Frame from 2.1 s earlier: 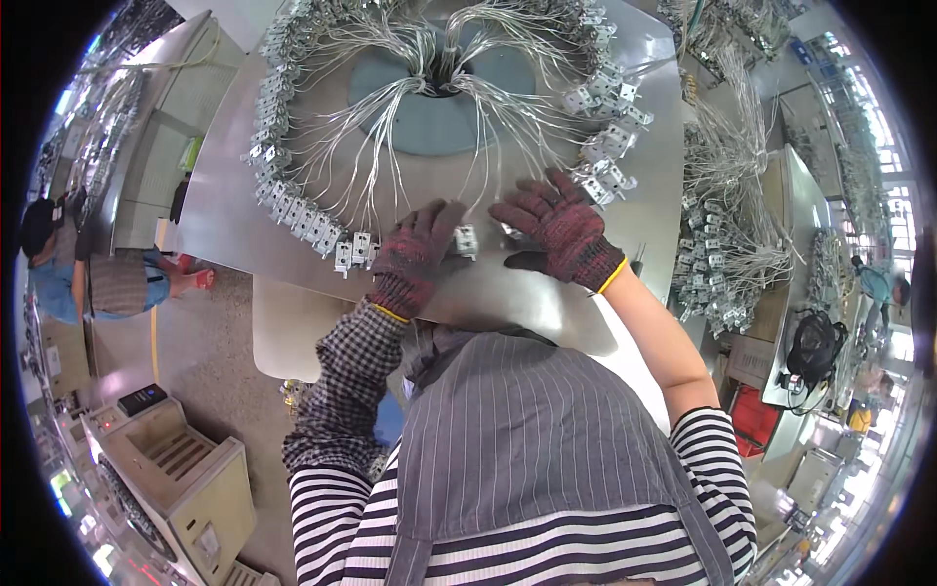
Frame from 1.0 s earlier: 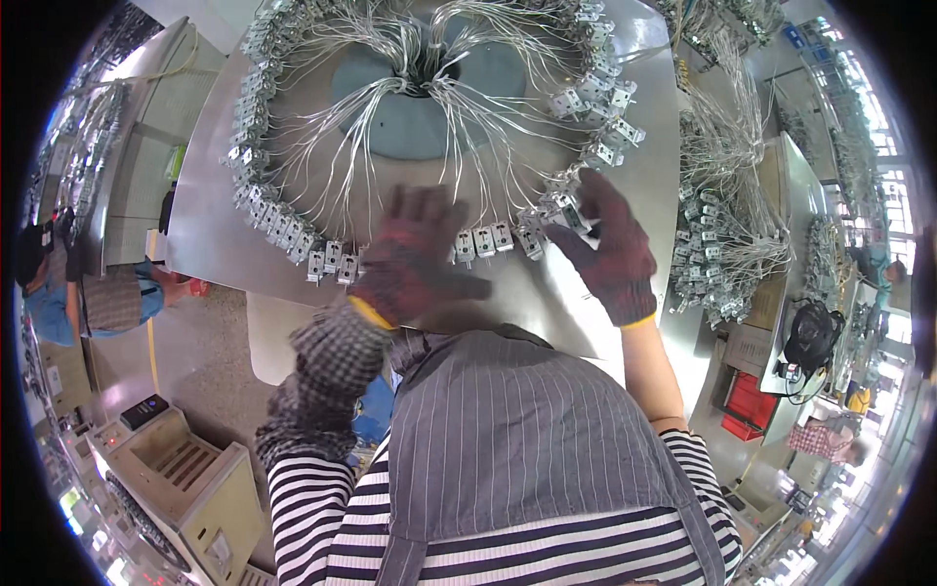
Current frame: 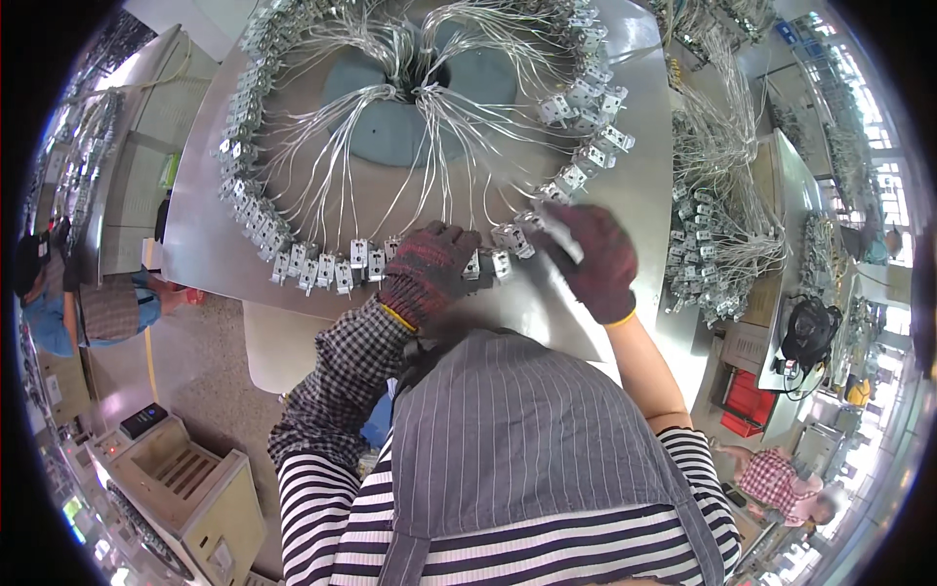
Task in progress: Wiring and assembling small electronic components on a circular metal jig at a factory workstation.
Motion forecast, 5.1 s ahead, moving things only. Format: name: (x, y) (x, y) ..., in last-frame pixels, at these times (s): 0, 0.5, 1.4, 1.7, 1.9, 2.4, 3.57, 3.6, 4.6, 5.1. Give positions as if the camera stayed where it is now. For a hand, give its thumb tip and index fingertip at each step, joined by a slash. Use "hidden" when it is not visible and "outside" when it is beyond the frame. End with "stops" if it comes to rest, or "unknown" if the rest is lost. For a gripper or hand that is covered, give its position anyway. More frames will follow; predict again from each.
left hand: (484, 281)/(472, 241) (453, 297)/(443, 243) (552, 255)/(525, 214) (550, 263)/(521, 214) (515, 293)/(478, 230) (465, 292)/(452, 242) (547, 263)/(526, 214) (552, 265)/(530, 212) (593, 247)/(569, 183) (600, 268)/(571, 217)
right hand: (542, 241)/(545, 210) (530, 249)/(520, 205) (552, 229)/(533, 202) (557, 244)/(533, 209) (537, 257)/(514, 205) (500, 262)/(467, 240) (604, 183)/(633, 158) (601, 176)/(628, 153) (617, 211)/(613, 181) (611, 228)/(605, 206)

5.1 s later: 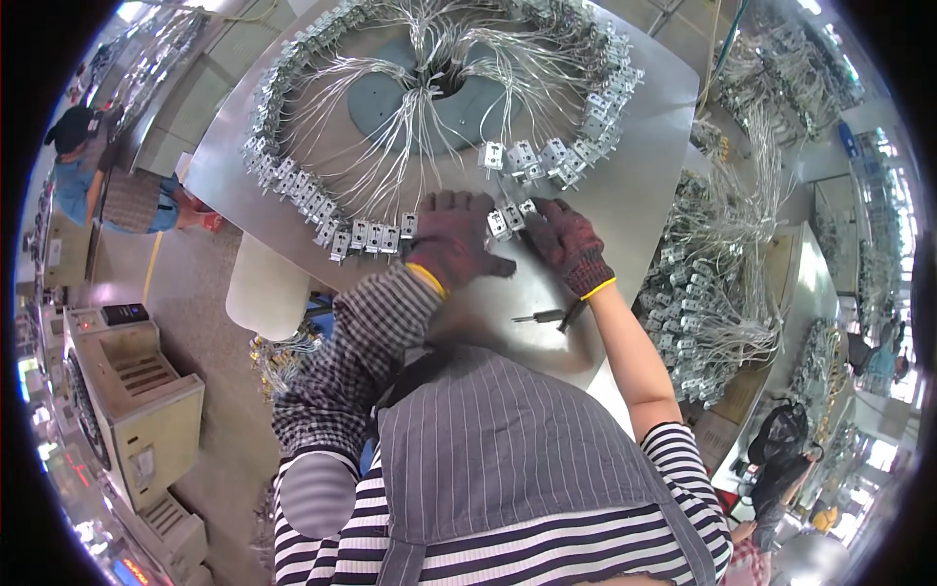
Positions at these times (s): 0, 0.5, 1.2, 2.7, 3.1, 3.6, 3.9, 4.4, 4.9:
small gray-handled screwdriver: (545, 316) (545, 316) (545, 316) (545, 316) (545, 316) (545, 316) (545, 316) (531, 262) (516, 206)
small dark-handled screwdriver: (571, 315) (571, 315) (571, 315) (571, 315) (571, 315) (571, 315) (571, 315) (574, 284) (577, 252)
left hand: (502, 258)/(488, 205) (545, 236)/(531, 206) (536, 250)/(524, 205) (482, 279)/(463, 224) (453, 246)/(436, 216) (323, 245)/(334, 186) (325, 214)/(334, 179) (442, 268)/(462, 249) (549, 282)/(558, 271)
right hand: (527, 225)/(533, 207) (475, 176)/(481, 135) (484, 178)/(483, 154) (488, 252)/(483, 216) (475, 239)/(453, 207) (343, 211)/(343, 187) (343, 205)/(348, 191) (567, 253)/(590, 260) (603, 265)/(614, 267)

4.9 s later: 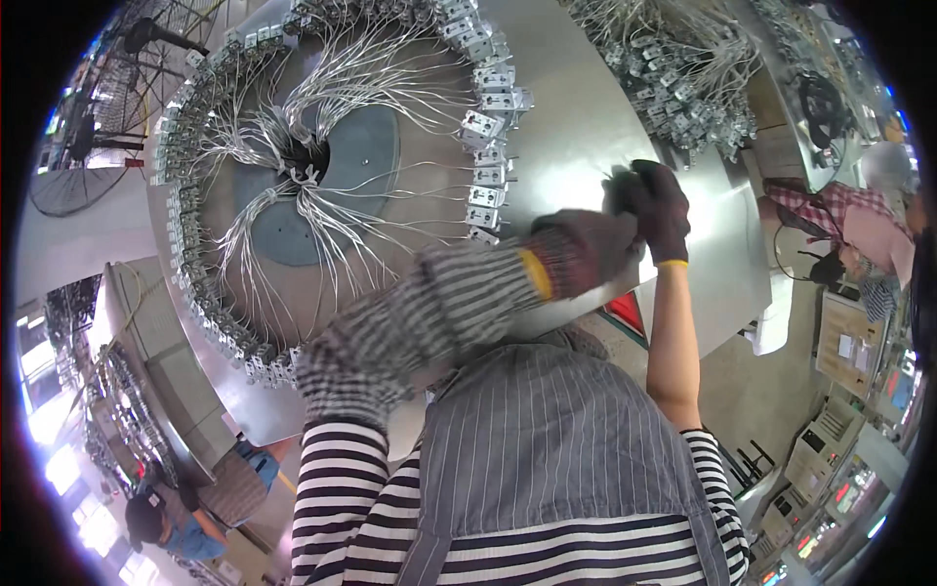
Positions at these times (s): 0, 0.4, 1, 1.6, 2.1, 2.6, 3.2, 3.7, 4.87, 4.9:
small gray-handled screwdriver: (494, 189) (441, 178) (467, 172) (451, 187) (449, 187) (464, 183) (464, 185) (461, 183) stops
small dark-handled screwdriver: (579, 165) (557, 150) (560, 172) (563, 192) (569, 185) (565, 189) (565, 193) (572, 183) (563, 189) (563, 189)
silver metal component with wire: hidden (477, 141) (470, 139) (501, 138) (498, 124) stops
left hand: (622, 259)/(614, 236) (406, 128)/(432, 143) (414, 141)/(449, 141) (430, 123)/(470, 130) (454, 125)/(472, 122) (459, 120)/(472, 115) (462, 119)/(469, 115) (466, 124)/(467, 121) (458, 129)/(468, 122) (456, 127)/(467, 120)
right hand: (632, 179)/(638, 166) (514, 137)/(527, 138) (487, 134)/(494, 137) (519, 149)/(516, 141) (550, 156)/(552, 140) (557, 139)/(549, 137) (553, 138)/(548, 140) (544, 134)/(542, 129) (546, 140)/(546, 138) (546, 141)/(545, 139)

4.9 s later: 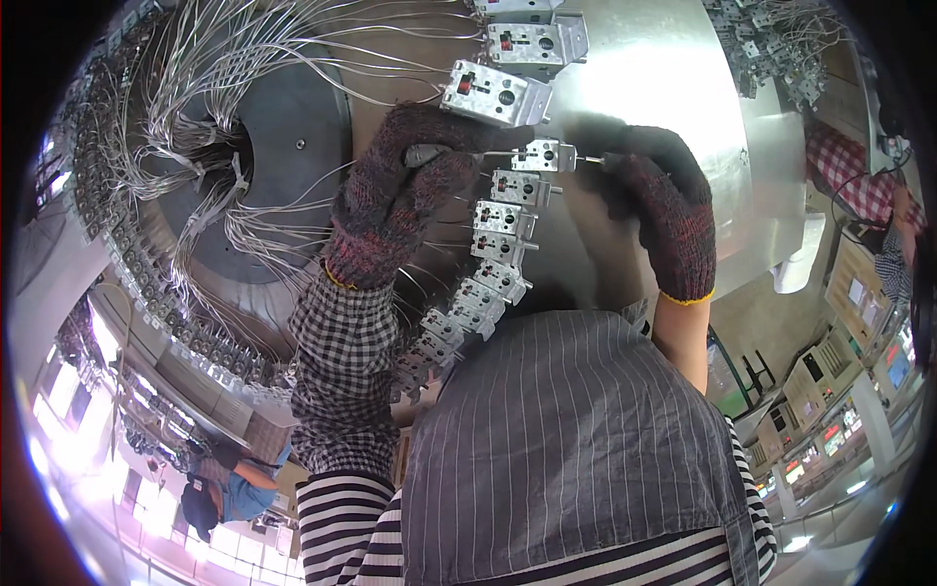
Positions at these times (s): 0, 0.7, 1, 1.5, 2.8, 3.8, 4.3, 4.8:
left hand: (440, 159)/(463, 134) (473, 154)/(503, 120) (471, 159)/(499, 117) (472, 165)/(482, 108) (446, 164)/(477, 140) (470, 162)/(494, 135) (448, 161)/(482, 152) (453, 163)/(477, 143)

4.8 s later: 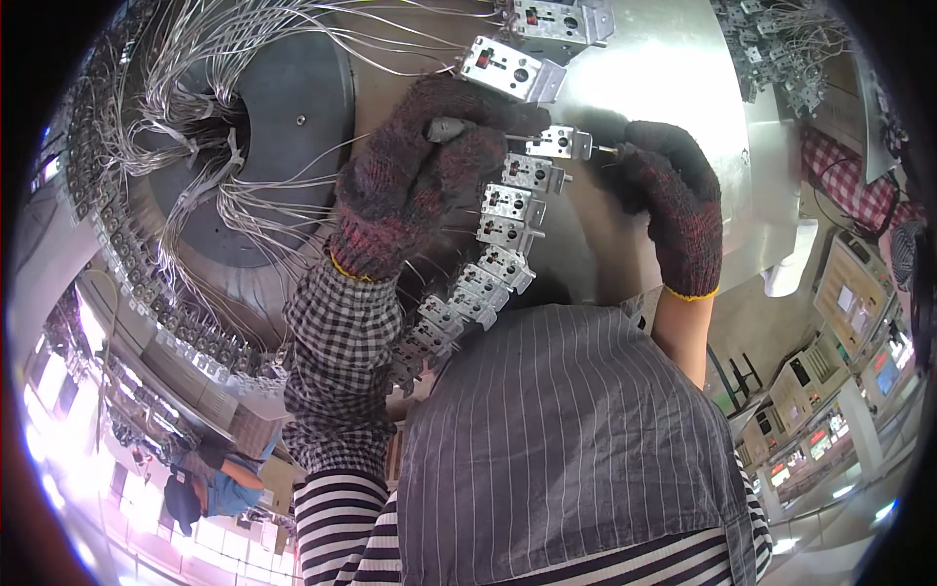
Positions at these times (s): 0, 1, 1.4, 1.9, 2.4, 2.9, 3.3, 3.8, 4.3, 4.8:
small gray-handled screwdriver: (460, 132) (391, 168) (444, 171) (467, 154) (462, 154) (460, 167) (460, 159) (472, 171) (462, 158) (455, 160)
small dark-handled screwdriver: (622, 152) (625, 185) (617, 195) (622, 191) (610, 184) (624, 188) (614, 187) (629, 193) (624, 192) (621, 192)
silver metal component with wire: (559, 144) (553, 111) stops
silver metal component with wire: (530, 174) (527, 158) (538, 177) (545, 173) (546, 172) (551, 174) (549, 173) (555, 175) (550, 171) (545, 169)
left hand: (474, 129)/(500, 111) (352, 194)/(382, 132) (389, 182)/(432, 143) (458, 159)/(476, 130) (453, 155)/(475, 135) (452, 172)/(497, 143) (462, 171)/(483, 135) (491, 186)/(516, 152) (471, 170)/(493, 130) (461, 168)/(482, 139)
right hand: (637, 159)/(627, 140) (637, 189)/(633, 165) (607, 200)/(610, 176) (615, 196)/(617, 170) (621, 192)/(614, 166) (631, 190)/(630, 159) (626, 188)/(618, 175) (640, 190)/(638, 164) (623, 197)/(620, 175) (621, 195)/(624, 170)

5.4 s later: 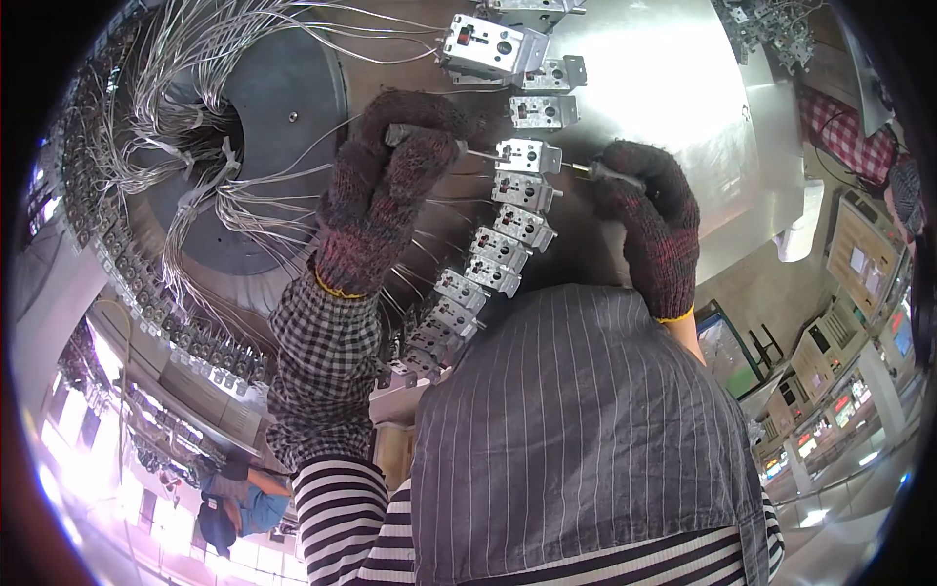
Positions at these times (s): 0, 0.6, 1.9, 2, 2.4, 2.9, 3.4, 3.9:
small gray-handled screwdriver: (439, 142) (438, 145) (407, 238) (415, 236) (419, 258) (439, 259) (434, 223) (440, 218)
small dark-handled screwdriver: (608, 174) (592, 177) (561, 227) (567, 226) (576, 227) (594, 234) (603, 220) (593, 226)
silver metal component with wire: (527, 157) (522, 166) (494, 225) (500, 225) (510, 234) (523, 234) (524, 214) (526, 218)
left hand: (411, 140)/(442, 113) (437, 145)/(455, 123) (392, 234)/(418, 198) (399, 232)/(424, 198) (411, 263)/(436, 212) (455, 267)/(463, 218) (438, 227)/(450, 186) (436, 221)/(447, 186)
right hand: (611, 182)/(610, 155) (600, 181)/(598, 160) (579, 244)/(565, 213) (582, 249)/(576, 216) (597, 249)/(594, 214) (620, 246)/(598, 217) (615, 235)/(604, 204) (607, 241)/(596, 205)

